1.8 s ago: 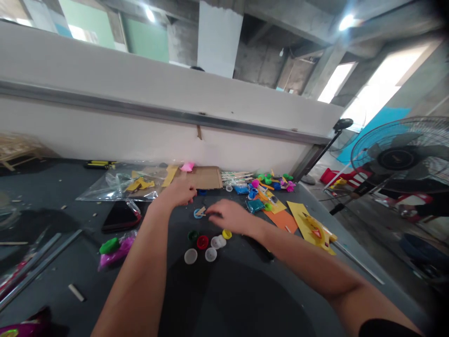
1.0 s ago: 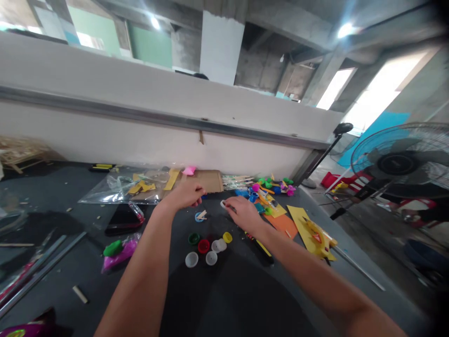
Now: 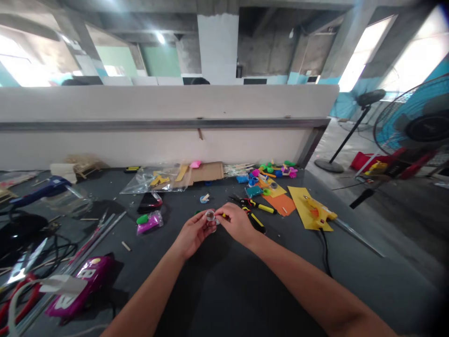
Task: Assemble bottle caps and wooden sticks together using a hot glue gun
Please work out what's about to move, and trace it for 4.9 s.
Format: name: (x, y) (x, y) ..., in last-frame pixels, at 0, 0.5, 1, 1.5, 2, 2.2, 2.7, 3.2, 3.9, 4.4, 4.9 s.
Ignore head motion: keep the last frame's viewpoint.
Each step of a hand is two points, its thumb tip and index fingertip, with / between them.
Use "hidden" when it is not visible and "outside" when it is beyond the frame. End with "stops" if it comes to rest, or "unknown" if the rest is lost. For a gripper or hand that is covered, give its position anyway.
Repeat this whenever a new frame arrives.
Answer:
red bottle cap: (206, 220) (206, 220) (206, 220) (206, 220) (212, 209) (212, 209) (212, 209) (213, 201) (227, 195) (214, 194) (214, 194)
white bottle cap: (210, 216) (214, 218) (227, 251) hidden hidden hidden (194, 196) (194, 204) (206, 211) stops
white bottle cap: (196, 228) (196, 228) (196, 228) (196, 228) (200, 211) stops
white bottle cap: (211, 227) (211, 227) (211, 227) (211, 227) (220, 214) (219, 212) (219, 212) (219, 212) (219, 212) (219, 212) (219, 208)
white bottle cap: (216, 220) (216, 220) (216, 220) (216, 220) (222, 211) (224, 207) hidden hidden (220, 203) stops
white bottle cap: (221, 218) (221, 218) (221, 218) (221, 218) (224, 215) (226, 213) hidden hidden (226, 211) stops
left hand: (209, 217)/(212, 211) (212, 219)/(214, 215) (228, 247)/(233, 250) (215, 241)/(208, 253) (206, 223)/(204, 229) (203, 201)/(202, 209) (191, 193)/(197, 202) (193, 201)/(197, 206) (205, 205)/(210, 211) (200, 200)/(201, 206) (218, 213)/(219, 221)
right hand: (218, 216)/(215, 217) (222, 213)/(221, 214) (234, 206)/(231, 207) (215, 232)/(216, 208) (218, 217)/(215, 204) (223, 208)/(222, 198) (223, 212)/(218, 207) (212, 205)/(211, 202) (228, 194)/(228, 199) (222, 204)/(220, 201) (220, 214)/(219, 212)

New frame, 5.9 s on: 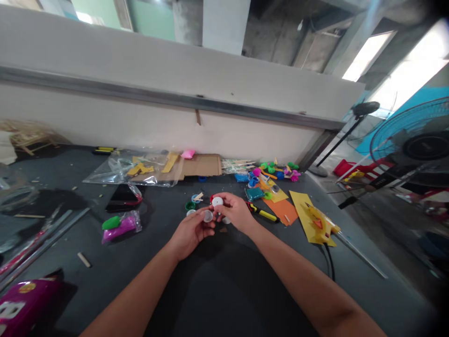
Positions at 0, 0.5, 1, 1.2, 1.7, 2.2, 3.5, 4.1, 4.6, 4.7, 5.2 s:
white bottle cap: (217, 202) (212, 212) (216, 210) (214, 211) (211, 212) stops
right hand: (214, 207)/(213, 198) (210, 220)/(207, 208) (215, 218)/(211, 209) (213, 218)/(209, 208) (212, 218)/(207, 207) (212, 218)/(207, 208) (210, 221)/(206, 209) (210, 220)/(206, 208) (212, 219)/(205, 209) (211, 218)/(204, 206) (212, 220)/(205, 211)

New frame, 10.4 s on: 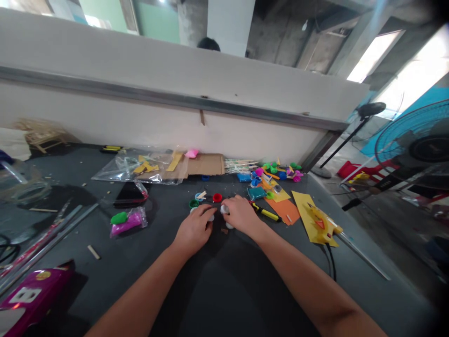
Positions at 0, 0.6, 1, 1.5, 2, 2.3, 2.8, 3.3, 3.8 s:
white bottle cap: (194, 210) (195, 213) (206, 210) (202, 208) (203, 207) (205, 211) (206, 213) (206, 213) (195, 205)
white bottle cap: (224, 210) (222, 205) (215, 208) (216, 206) (210, 208) (210, 211) (210, 213) (210, 213) (228, 204)
left hand: (210, 221)/(218, 210) (197, 217)/(196, 210) (206, 216)/(209, 203) (206, 211)/(203, 199) (205, 210)/(205, 205) (207, 212)/(208, 207) (208, 214)/(210, 209) (208, 214)/(211, 208) (195, 199)/(202, 200)
right hand: (225, 213)/(222, 207) (219, 211)/(221, 203) (212, 214)/(211, 205) (212, 215)/(211, 202) (206, 216)/(205, 204) (207, 218)/(203, 205) (208, 220)/(204, 208) (205, 222)/(202, 205) (228, 207)/(228, 193)

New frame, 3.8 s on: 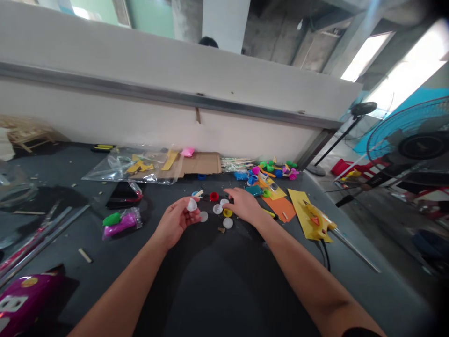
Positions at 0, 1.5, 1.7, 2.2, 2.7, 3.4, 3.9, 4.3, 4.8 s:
white bottle cap: (192, 205) (204, 213) (204, 212) (204, 211) (203, 214) (203, 214) (181, 202) (180, 210) (189, 213)
white bottle cap: (227, 223) (209, 211) (208, 211) (208, 211) (207, 214) (207, 214) (224, 200) hidden hidden
left hand: (191, 199)/(199, 200) (205, 211)/(210, 207) (205, 212)/(209, 207) (205, 212)/(209, 206) (205, 212)/(210, 208) (207, 214)/(211, 210) (180, 195)/(189, 195) (182, 197)/(187, 209) (193, 204)/(197, 211)
right hand: (225, 206)/(224, 192) (208, 218)/(205, 208) (208, 218)/(205, 207) (208, 218)/(204, 208) (207, 218)/(201, 209) (206, 219)/(202, 211) (226, 203)/(224, 194) (215, 210)/(210, 204) (212, 208)/(212, 202)

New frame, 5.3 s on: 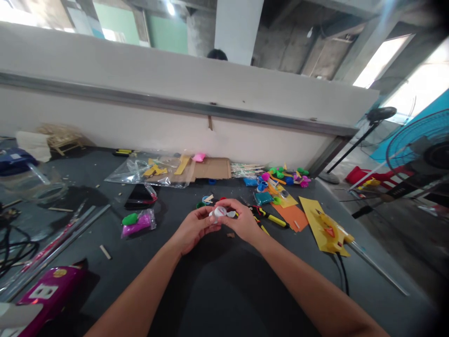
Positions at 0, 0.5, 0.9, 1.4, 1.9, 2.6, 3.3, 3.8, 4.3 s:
white bottle cap: (214, 217) (214, 217) (213, 218) (216, 217) (188, 203) (213, 215) (212, 216) (215, 214) (216, 215)
white bottle cap: hidden hidden hidden hidden (228, 212) (216, 214) (215, 216) (219, 214) (219, 215)
left hand: (216, 217)/(218, 210) (217, 218)/(219, 211) (217, 219)/(218, 213) (216, 216)/(219, 213) (186, 197)/(194, 199) (213, 209)/(217, 212) (213, 212)/(218, 213) (215, 214)/(219, 210) (218, 218)/(219, 210)

